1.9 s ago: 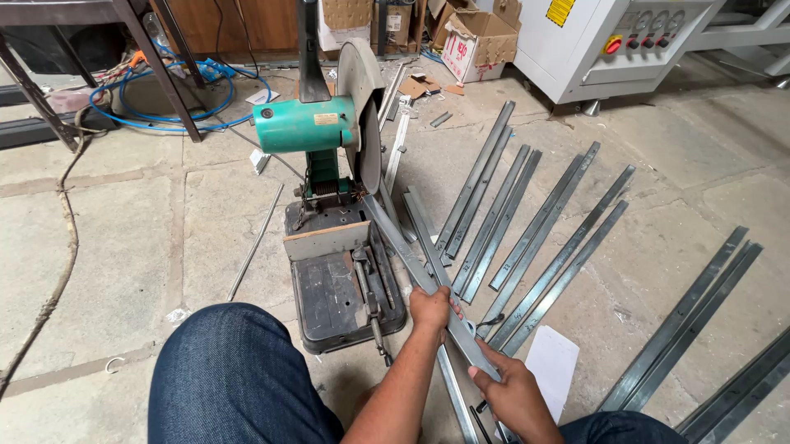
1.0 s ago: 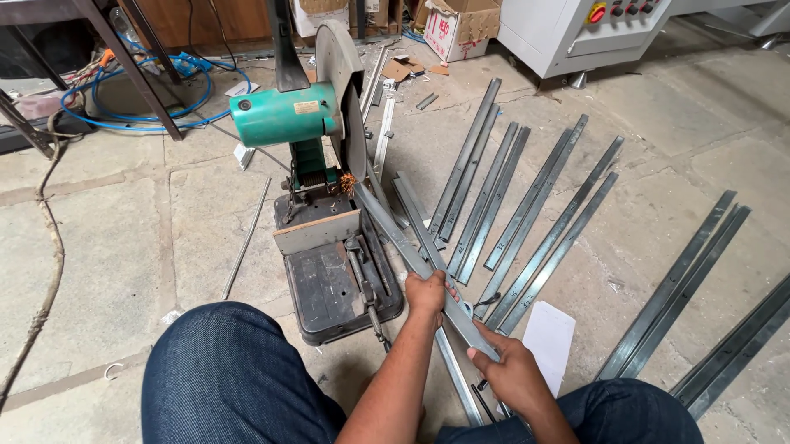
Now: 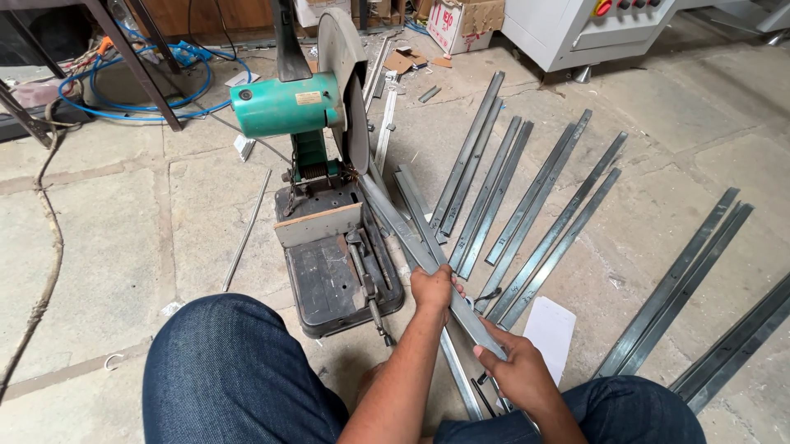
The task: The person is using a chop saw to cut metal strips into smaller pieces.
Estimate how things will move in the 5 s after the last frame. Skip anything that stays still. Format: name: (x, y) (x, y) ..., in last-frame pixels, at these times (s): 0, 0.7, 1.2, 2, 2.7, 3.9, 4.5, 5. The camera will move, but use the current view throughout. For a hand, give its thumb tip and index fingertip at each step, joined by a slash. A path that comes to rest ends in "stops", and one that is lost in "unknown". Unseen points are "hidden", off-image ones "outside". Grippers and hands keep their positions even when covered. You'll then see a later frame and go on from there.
long galvanized metal strip: (433, 270) (441, 263) (480, 259) (484, 282) (434, 273) stops
left hand: (449, 268)/(444, 267) (458, 262)/(450, 261) (493, 257)/(492, 255) (482, 278)/(479, 262) (438, 262)/(438, 265) (447, 262)/(442, 264) stops
right hand: (475, 351)/(482, 322) (484, 347)/(491, 321) (544, 338)/(545, 309) (538, 346)/(551, 327) (469, 357)/(493, 344) (476, 360)/(497, 348) (482, 364)/(501, 348) (484, 367)/(503, 348)

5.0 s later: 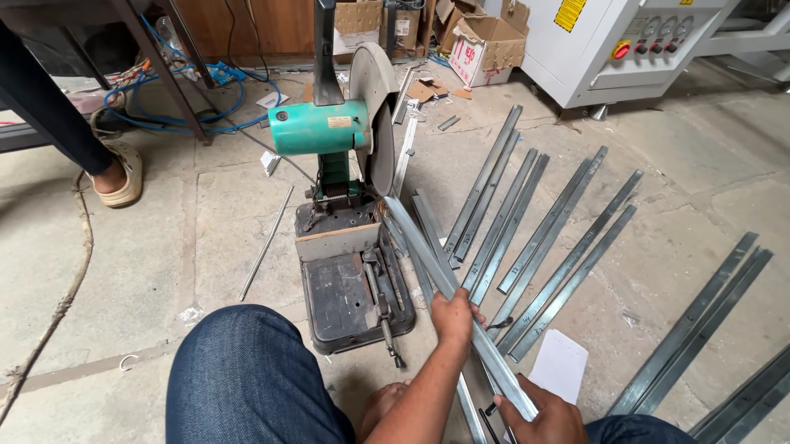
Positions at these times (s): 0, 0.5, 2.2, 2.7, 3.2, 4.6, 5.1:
long galvanized metal strip: (456, 296) (483, 276) hidden (529, 259) (491, 257) (502, 251) (491, 252)
left hand: (464, 290)/(463, 293) (495, 277)/(496, 278) (642, 286)/(637, 285) (517, 244)/(544, 258) (460, 214)/(483, 222) (487, 220)/(482, 224) (475, 228)/(474, 229)
right hand: (498, 400)/(518, 381) (559, 390)/(585, 376) unknown

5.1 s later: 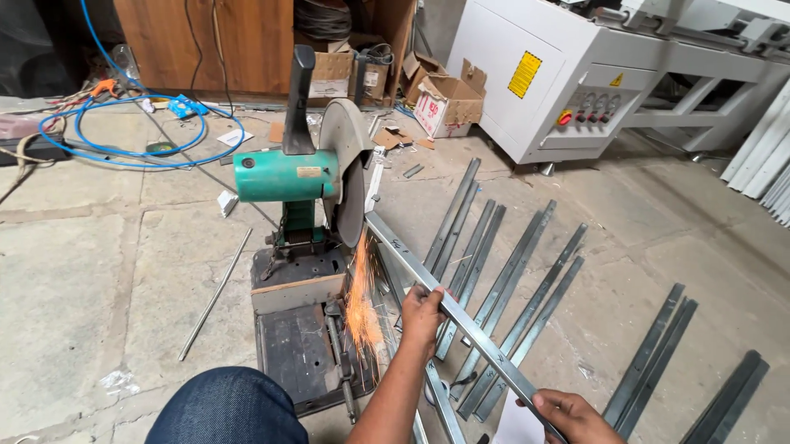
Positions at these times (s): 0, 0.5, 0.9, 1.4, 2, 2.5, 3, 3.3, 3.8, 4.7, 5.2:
long galvanized metal strip: (454, 312) (441, 328) (426, 359) (416, 375) (415, 371) (421, 369) (423, 371) (417, 372) (419, 373) (414, 374) (459, 361)
left hand: (439, 289)/(438, 289) (427, 301)/(428, 304) (421, 327)/(416, 329) (399, 327)/(395, 322) (402, 328)/(394, 319) (410, 328)/(401, 322) (411, 330)/(402, 321) (404, 329)/(395, 320) (406, 328)/(397, 319) (404, 329)/(393, 323) (455, 331)/(455, 339)
right hand: (534, 395)/(523, 408) (513, 426)/(515, 398) outside/(472, 416) (445, 427)/(442, 408) (431, 433)/(437, 408) (437, 433)/(449, 411) (437, 435)/(450, 411) (433, 435)/(444, 410) (434, 435)/(445, 410) (431, 438)/(441, 411) outside/(522, 412)

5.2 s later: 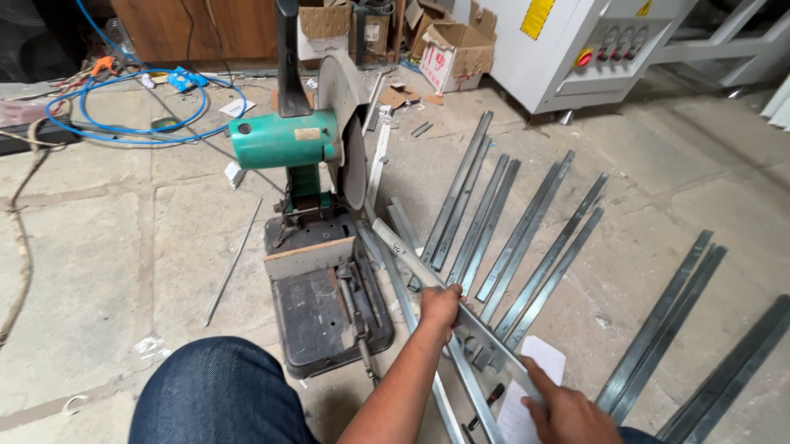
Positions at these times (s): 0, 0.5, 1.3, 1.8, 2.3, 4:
long galvanized metal strip: (459, 311) (456, 256) (467, 258) (495, 241) (407, 281) outside
left hand: (456, 283)/(456, 290) (454, 241)/(451, 235) (459, 232)/(454, 241) (503, 226)/(473, 223) (284, 195)/(317, 206) outside
right hand: (521, 399)/(522, 356) (529, 343)/(526, 301) (539, 347)/(544, 327) (566, 337)/(561, 320) (528, 368)/(569, 336) (169, 283)/(169, 288)

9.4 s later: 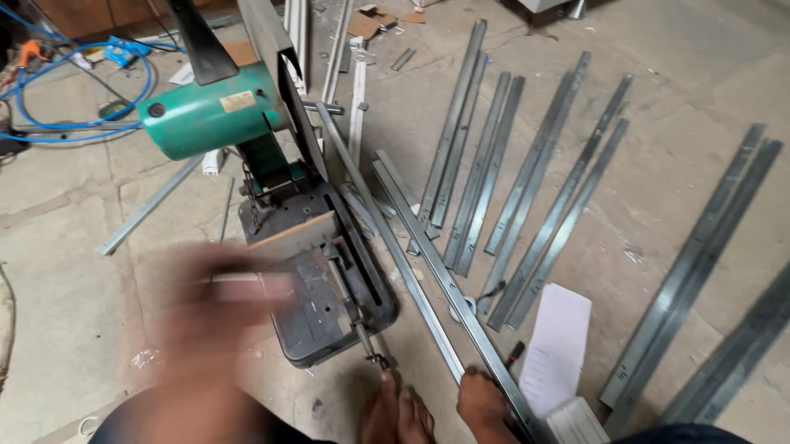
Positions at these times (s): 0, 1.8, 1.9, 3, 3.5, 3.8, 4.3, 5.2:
long galvanized metal strip: (402, 265) (439, 221) (441, 234) (443, 249) (440, 244) (434, 242) (434, 246) (444, 251)
left hand: (360, 363)/(353, 347) (441, 215)/(467, 227) (436, 225)/(463, 236) (432, 221)/(447, 234) (436, 220)/(449, 237) (443, 222)/(453, 244) (447, 226)/(451, 236) (454, 220)/(452, 242)

